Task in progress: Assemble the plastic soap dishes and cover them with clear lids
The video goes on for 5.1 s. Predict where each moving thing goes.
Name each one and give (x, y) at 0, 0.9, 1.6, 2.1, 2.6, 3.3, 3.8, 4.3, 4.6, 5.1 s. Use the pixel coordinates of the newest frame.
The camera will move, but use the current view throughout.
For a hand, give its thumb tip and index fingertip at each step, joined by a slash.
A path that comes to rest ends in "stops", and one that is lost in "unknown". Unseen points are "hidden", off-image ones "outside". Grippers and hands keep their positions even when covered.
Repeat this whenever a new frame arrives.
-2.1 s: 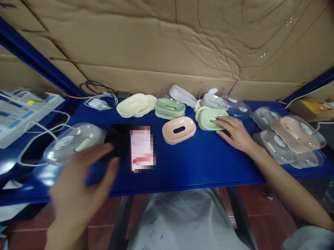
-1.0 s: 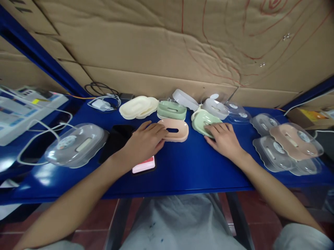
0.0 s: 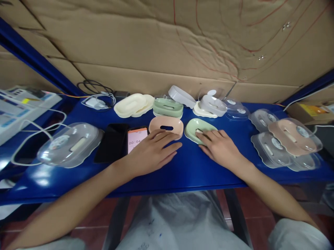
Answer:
green slotted soap dish insert: (201, 131) (190, 149) (191, 150) (186, 148) (193, 166) (174, 134) (165, 127) stops
cream soap dish base: (197, 138) (189, 150) (191, 150) hidden hidden hidden hidden hidden hidden hidden
clear lid with sticker: (231, 105) (224, 109) (193, 143) (185, 145) (193, 163) (174, 132) (165, 124) stops
peach slotted soap dish insert: (166, 128) (165, 127) (165, 127) (165, 127) (165, 127) (204, 129) (203, 133) (206, 130) (189, 140) (185, 145)
cream soap dish base: (129, 106) (129, 106) (129, 106) (129, 106) (129, 106) (129, 106) (130, 107) (188, 155) (185, 154) (184, 157)
left hand: (175, 151)/(181, 146) (176, 164)/(176, 160) (177, 159)/(184, 151) (175, 158)/(184, 149) (182, 182)/(186, 166) (171, 145)/(172, 131) (133, 114)/(133, 111) (181, 167)/(185, 165) (175, 155)/(190, 152) (177, 160)/(181, 152)
right hand: (201, 145)/(196, 134) (220, 121)/(227, 103) (197, 158)/(191, 136) (193, 163)/(185, 141) (203, 138)/(191, 129) (206, 141)/(207, 133) (206, 145)/(200, 137) (210, 138)/(205, 130) (195, 157)/(187, 150) (189, 163)/(179, 154)

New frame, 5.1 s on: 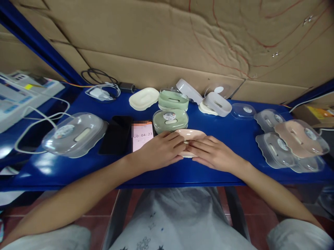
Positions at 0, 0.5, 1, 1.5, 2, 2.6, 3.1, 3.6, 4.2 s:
cream soap dish base: (189, 153) (190, 143) (189, 143) (189, 143) (189, 143) (189, 143) (190, 142) hidden hidden
clear lid with sticker: hidden hidden hidden (183, 85) (184, 79) (208, 106) (210, 135) (197, 143) (190, 141)
left hand: (182, 155)/(186, 147) (182, 155)/(182, 150) (181, 156)/(183, 150) (182, 155)/(183, 150) (181, 156)/(183, 150) (182, 159)/(182, 149) (181, 152)/(181, 146) (179, 153)/(196, 141) (180, 154)/(193, 139)
right hand: (194, 159)/(184, 149) (204, 130)/(192, 123) (177, 93)/(176, 87) (178, 95)/(179, 88) (184, 83)/(181, 79) (223, 100)/(226, 91) (216, 128)/(216, 128) (204, 155)/(192, 132) (199, 158)/(189, 130)

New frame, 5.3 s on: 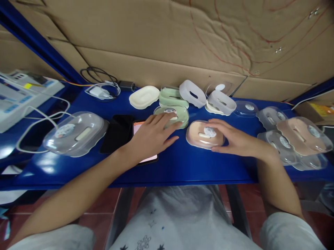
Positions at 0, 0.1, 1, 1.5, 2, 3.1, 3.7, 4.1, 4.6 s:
green slotted soap dish insert: (172, 118) (172, 118) (191, 146) (193, 148) (194, 140) (205, 131) stops
clear lid with sticker: (172, 115) (172, 115) (191, 144) (193, 145) (194, 138) (206, 128) stops
peach slotted soap dish insert: (205, 135) (210, 129) (193, 122) (190, 113) stops
clear lid with sticker: (206, 133) (212, 127) (195, 119) (191, 110) stops
grey slotted soap dish insert: (193, 93) (193, 93) (193, 93) (193, 93) (203, 85) (195, 153) (212, 162) (193, 161) (193, 161)
cream soap dish base: (144, 97) (144, 97) (144, 97) (144, 97) (144, 97) (141, 100) (195, 174) (193, 161) (192, 160)
left hand: (177, 136)/(181, 125) (173, 131)/(177, 121) (184, 154)/(186, 152) (186, 156)/(188, 154) (188, 154)/(195, 146) (135, 100)/(136, 101) (180, 187)/(186, 184) (178, 176)/(186, 172) (180, 176)/(186, 173)
right hand: (212, 150)/(204, 125) (215, 144)/(210, 119) (203, 138)/(201, 114) (206, 115)/(199, 102) (208, 105)/(206, 99) (209, 150)/(205, 151) (225, 175)/(221, 169) (204, 177)/(196, 171) (225, 154)/(218, 147)

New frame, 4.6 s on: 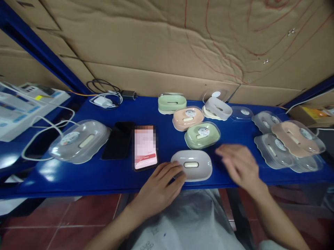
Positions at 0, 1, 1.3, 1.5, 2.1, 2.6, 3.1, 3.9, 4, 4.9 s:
green slotted soap dish insert: (202, 136) (202, 136) (202, 136) (202, 136) (202, 136) (230, 123) (250, 117) (248, 112) stops
clear lid with sticker: (203, 133) (203, 133) (203, 133) (203, 133) (203, 133) (231, 121) (251, 115) (250, 110) stops
peach slotted soap dish insert: (188, 119) (188, 119) (188, 119) (188, 119) (188, 119) (189, 118) (206, 141) (228, 150) (229, 147) (235, 143)
clear lid with sticker: (189, 116) (189, 116) (189, 116) (189, 116) (189, 116) (190, 115) (207, 139) (229, 148) (230, 145) (236, 140)
grey slotted soap dish insert: (192, 165) (194, 168) (190, 168) (187, 169) (188, 158) (216, 142) (232, 129) (239, 121) stops
clear lid with sticker: (242, 113) (227, 155) (190, 166) (188, 167) (188, 155) (217, 140) (232, 127) (241, 120) stops
grey slotted soap dish insert: (218, 108) (218, 108) (218, 108) (218, 108) (218, 108) (218, 108) (218, 108) (218, 108) (218, 108) (202, 114)
cream soap dish base: (210, 114) (210, 114) (210, 114) (210, 114) (210, 114) (210, 114) (210, 114) (212, 110) (209, 115) (187, 141)
left hand: (180, 181)/(185, 177) (179, 182)/(184, 179) (179, 182)/(179, 171) (178, 180)/(181, 165) (171, 175)/(178, 160) (179, 141)/(184, 127) (191, 155)/(201, 144) (204, 124)/(209, 118) (203, 127)/(206, 123) (174, 148)/(179, 143)
right hand: (222, 157)/(215, 150) (217, 167)/(223, 141) (189, 185)/(183, 163) (186, 185)/(180, 165) (179, 171)/(178, 151) (211, 149)/(215, 134) (224, 133)/(230, 120) (220, 158)/(224, 144) (221, 156)/(225, 143) (203, 122)/(198, 116)

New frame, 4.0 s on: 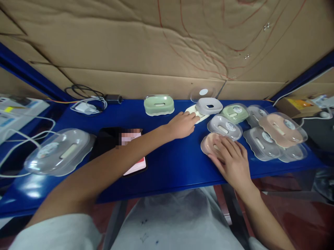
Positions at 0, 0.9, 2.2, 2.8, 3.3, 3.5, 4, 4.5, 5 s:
peach slotted soap dish insert: (214, 145) (227, 138) stops
clear lid with sticker: (215, 143) (228, 136) stops
grey slotted soap dish insert: (209, 106) (190, 115) (174, 137) (175, 138) (175, 138) (174, 137) (173, 137) (184, 125) (194, 116)
cream soap dish base: (195, 114) (174, 143) (172, 139) (172, 140) hidden hidden hidden hidden hidden
clear lid with sticker: (203, 92) (203, 92) (203, 92) (195, 112) (176, 135) (175, 135) (174, 134) (184, 123) (195, 114)
green slotted soap dish insert: (159, 105) (159, 105) (159, 105) (159, 105) (159, 105) (159, 105) (159, 105) (159, 105) (158, 117)
cream soap dish base: (159, 114) (159, 114) (159, 114) (159, 114) (159, 114) (159, 114) (159, 114) (159, 114) (159, 128)
left hand: (193, 126)/(196, 122) (163, 150)/(169, 144) (169, 150)/(167, 145) (170, 149)/(171, 141) (172, 148)/(174, 126) (171, 148)/(174, 128) (169, 144)/(172, 129) (155, 121)/(155, 108) (151, 120)/(152, 117)
right hand: (211, 154)/(214, 141) (192, 121)/(187, 116) (192, 117)/(187, 110) (197, 104)/(195, 103) (176, 146)/(168, 139) (177, 148)/(170, 129) (180, 148)/(170, 129) (187, 134)/(182, 118) (180, 135)/(171, 125)

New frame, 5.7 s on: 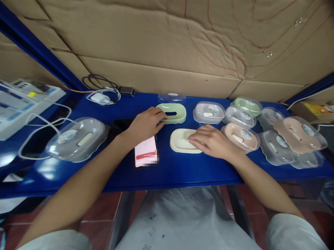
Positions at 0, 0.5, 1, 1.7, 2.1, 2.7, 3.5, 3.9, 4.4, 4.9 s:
green slotted soap dish insert: (171, 113) (188, 135) (184, 135) (183, 135) (185, 132) (184, 133) (183, 133) (182, 132) (176, 123) (174, 124)
cream soap dish base: (186, 141) (187, 148) (185, 143) (183, 136) (185, 132) stops
clear lid with sticker: (172, 98) (172, 98) (172, 98) (167, 109) (185, 123) (185, 131) (183, 131) (183, 129) (177, 120) (166, 106)
left hand: (165, 121)/(167, 120) (184, 143)/(182, 142) (182, 146)/(181, 142) (165, 120)/(166, 108) (177, 128)/(182, 118) (179, 143)/(182, 132) (177, 144)/(179, 131) (177, 143)/(177, 131) (170, 133)/(171, 123) (167, 120)/(167, 115)
right hand: (191, 143)/(187, 141) (193, 150)/(187, 137) (189, 149)/(180, 139) (188, 149)/(180, 138) (196, 139)/(194, 115) (193, 142)/(183, 126) (192, 143)/(181, 129) (193, 140)/(180, 127) (201, 127)/(201, 109) (206, 121)/(202, 114)

